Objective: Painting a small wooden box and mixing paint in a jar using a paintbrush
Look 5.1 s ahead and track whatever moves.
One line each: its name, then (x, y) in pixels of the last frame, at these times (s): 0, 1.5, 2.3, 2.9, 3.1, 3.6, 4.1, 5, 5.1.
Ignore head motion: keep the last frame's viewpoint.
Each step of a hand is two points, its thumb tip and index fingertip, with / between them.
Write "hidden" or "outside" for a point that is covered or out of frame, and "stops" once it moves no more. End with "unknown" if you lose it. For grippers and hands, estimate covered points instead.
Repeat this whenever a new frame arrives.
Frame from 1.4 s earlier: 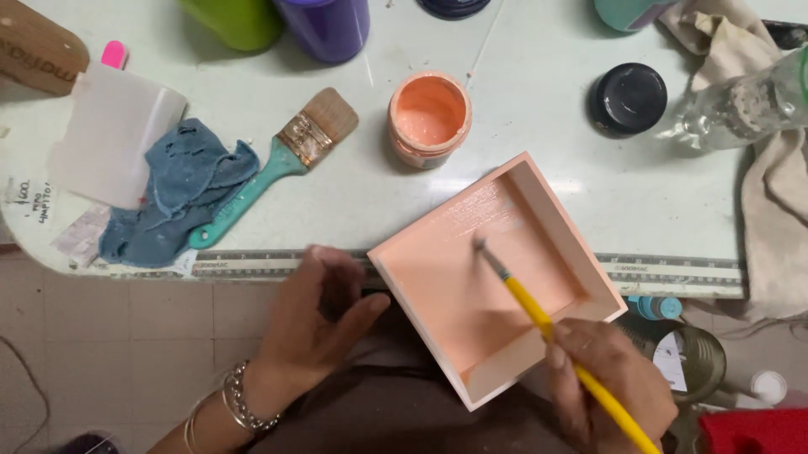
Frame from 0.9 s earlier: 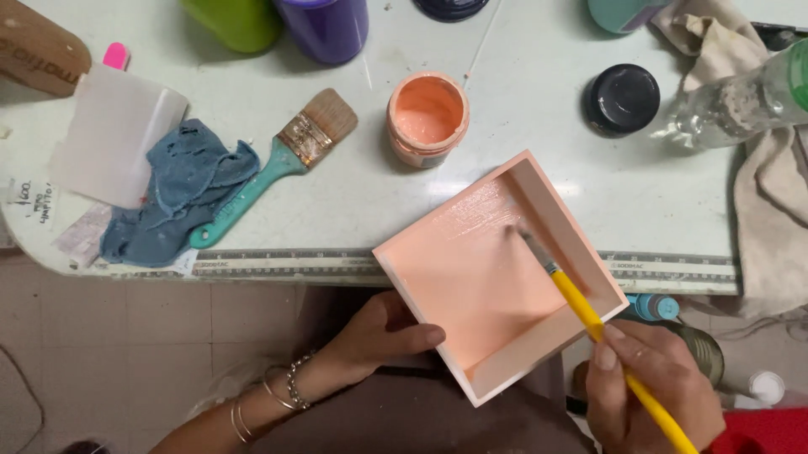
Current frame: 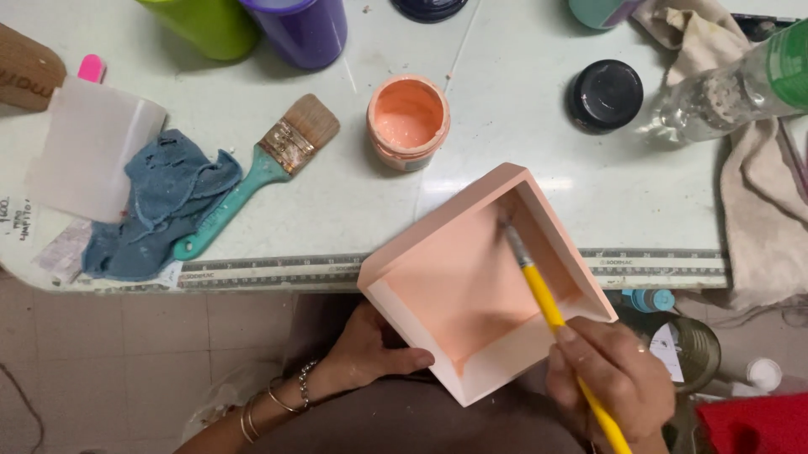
peach wooden box: (486, 281) (486, 280) (491, 279) (489, 276) (489, 277) (495, 238) (451, 193) (496, 213) (495, 207)
yellow-handled paintbrush: (571, 353) (581, 358) (561, 354) (556, 340) (523, 357) (580, 355) (643, 352) (612, 367) (613, 357)
left hand: (427, 357)/(429, 309) (426, 356)/(429, 308) (427, 357)/(430, 311) (425, 359)/(433, 322) (426, 357)/(434, 321) (410, 380)/(397, 277) (413, 314)/(366, 282) (423, 350)/(381, 287) (421, 346)/(380, 281)
right hand: (554, 358)/(568, 342) (566, 370)/(581, 353) (570, 373)/(569, 353) (551, 364)/(556, 338) (536, 374)/(538, 352) (622, 408)/(637, 391) (634, 351)/(626, 347) (545, 346)/(540, 334) (550, 343)/(536, 328)

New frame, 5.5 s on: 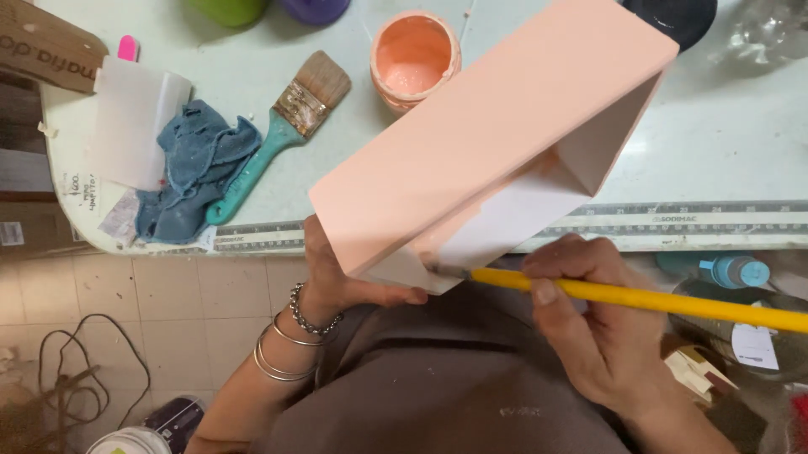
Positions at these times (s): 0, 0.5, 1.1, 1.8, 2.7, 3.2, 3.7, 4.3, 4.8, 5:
peach wooden box: (495, 145) (503, 142) (491, 139) (471, 135) (469, 135) (490, 133) (536, 151) (552, 169) (530, 179) (519, 180)
yellow-handled paintbrush: (638, 298) (642, 308) (665, 325) (607, 321) (712, 313) (720, 317) (773, 326) (712, 344) (713, 344) (719, 341)
left hand: (418, 299)/(351, 217) (424, 299)/(385, 228) (416, 290)/(380, 229) (406, 272)/(373, 207) (419, 283)/(373, 226) (441, 296)/(394, 229) (469, 296)/(410, 213) (482, 301)/(421, 212) (450, 310)/(407, 233) (443, 323)/(402, 234)
right hand: (548, 286)/(536, 273) (579, 292)/(575, 287) (624, 299)/(599, 309) (553, 286)/(563, 279) (674, 277)/(675, 265) (656, 264)/(672, 248) (670, 252)/(687, 238) (619, 255)/(637, 242) (651, 284)/(651, 274) (661, 295)/(640, 295)

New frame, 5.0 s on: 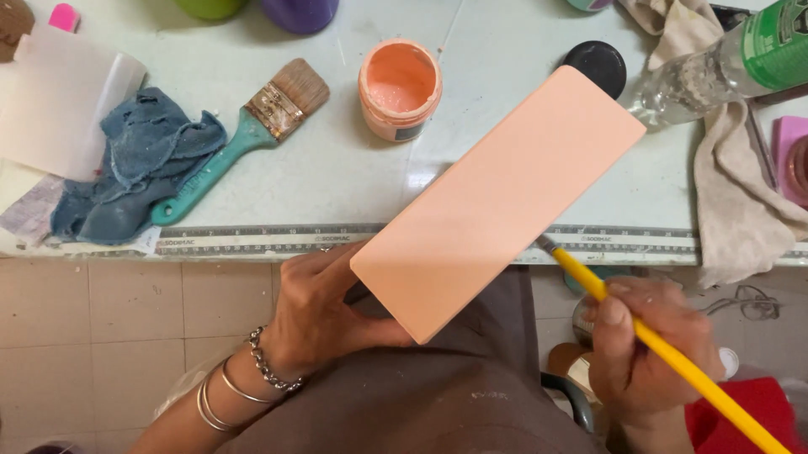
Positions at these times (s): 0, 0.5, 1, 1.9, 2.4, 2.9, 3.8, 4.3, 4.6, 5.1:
peach wooden box: (497, 202) (508, 210) (509, 210) (501, 214) (504, 211) (473, 229) (452, 223) (459, 221) stops
yellow-handled paintbrush: (646, 335) (604, 324) (607, 312) (616, 326) (614, 327) (744, 365) (705, 144) (680, 178) (681, 62) (577, 78)
jar of peach paint: (399, 90) (399, 90) (399, 90) (399, 90) (399, 90) (399, 90) (399, 90) (399, 90) (417, 67) (417, 62)
left hand: (424, 330)/(390, 245) (431, 330)/(395, 239) (434, 328)/(396, 239) (432, 329)/(393, 241) (432, 332)/(394, 242) (411, 336)/(394, 270) (365, 230)/(326, 265) (359, 104)/(373, 9) (408, 107)/(424, 16) (432, 82)/(415, 4)
right hand: (606, 300)/(586, 301) (554, 261)/(551, 248) (558, 259)/(567, 266) (556, 281)/(561, 278) (559, 270)/(547, 272) (665, 357)/(707, 372) (703, 147)/(717, 131) (687, 182)/(696, 155) (671, 42)/(665, 45) (503, 56)/(506, 61)

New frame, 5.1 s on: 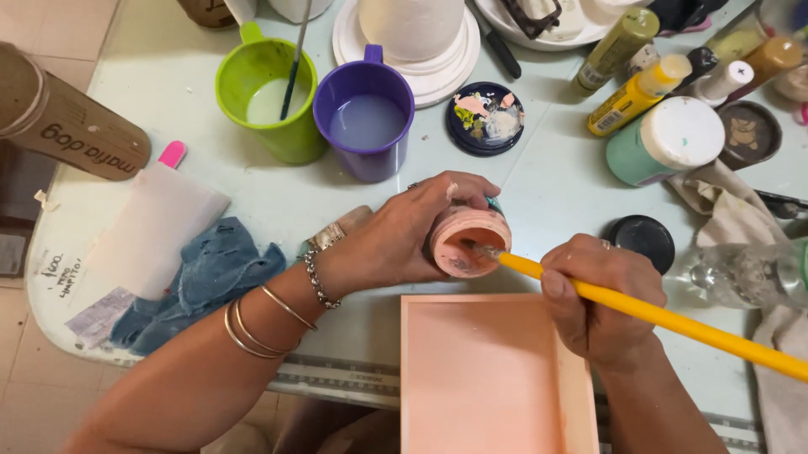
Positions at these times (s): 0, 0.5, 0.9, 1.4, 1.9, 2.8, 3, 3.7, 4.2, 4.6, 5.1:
peach wooden box: (497, 385) (497, 385) (497, 385) (497, 385) (497, 385) (497, 385) (497, 385) (497, 385) (514, 359) (462, 297) (533, 332)
yellow-handled paintbrush: (631, 306) (615, 278) (622, 267) (625, 265) (631, 257) (633, 269) (641, 253) outside outside outside outside
jar of peach paint: (470, 238) (465, 236) (467, 235) (467, 236) (468, 236) (472, 234) (473, 233) (456, 202) stops
left hand: (485, 273)/(477, 208) (480, 267)/(473, 203) (483, 270)/(477, 204) (483, 269)/(477, 204) (483, 270)/(477, 204) (488, 265)/(477, 201) (487, 267)/(476, 196) (405, 382)/(376, 307) outside/(383, 326) (398, 441)/(370, 341) outside/(393, 375)
right hand: (557, 269)/(559, 266) (541, 255)/(538, 253) (538, 255)/(536, 249) (541, 250)/(534, 253) (552, 243)/(542, 249) (546, 249)/(544, 247) (581, 238)/(578, 244) outside outside outside outside

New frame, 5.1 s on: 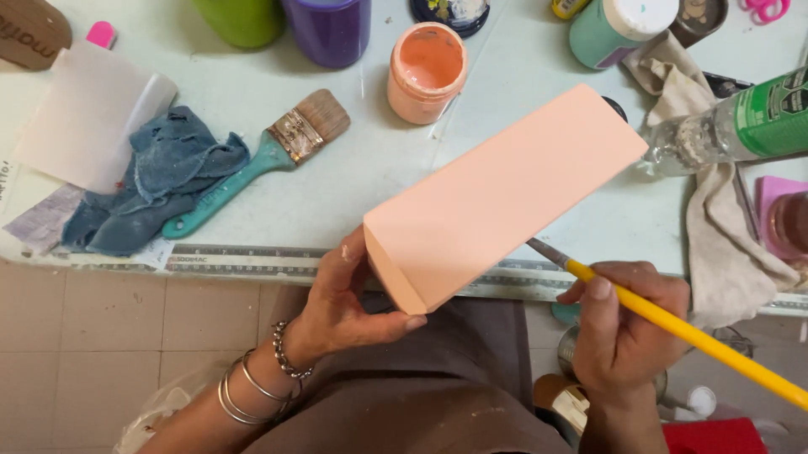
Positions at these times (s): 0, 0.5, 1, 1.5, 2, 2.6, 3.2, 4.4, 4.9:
peach wooden box: (502, 202) (509, 195) (521, 216) (516, 206) (519, 211) (510, 190) (512, 196) (519, 199) (514, 190)
yellow-handled paintbrush: (663, 319) (633, 306) (625, 310) (605, 311) (639, 283) (598, 311) (601, 301) (585, 324) (571, 326)
left hand: (414, 323)/(372, 228) (416, 325)/(397, 225) (421, 327)/(402, 214) (415, 323)/(398, 219) (417, 323)/(402, 218) (415, 319)/(385, 219) (416, 320)/(400, 216) stops
right hand: (602, 283)/(613, 279) (563, 279)/(572, 276) (549, 266)/(567, 257) (529, 257)/(546, 254) (567, 236)/(572, 254) (559, 274)/(574, 268) (541, 249)/(552, 242) (518, 282)/(529, 272) (497, 297)/(497, 289)

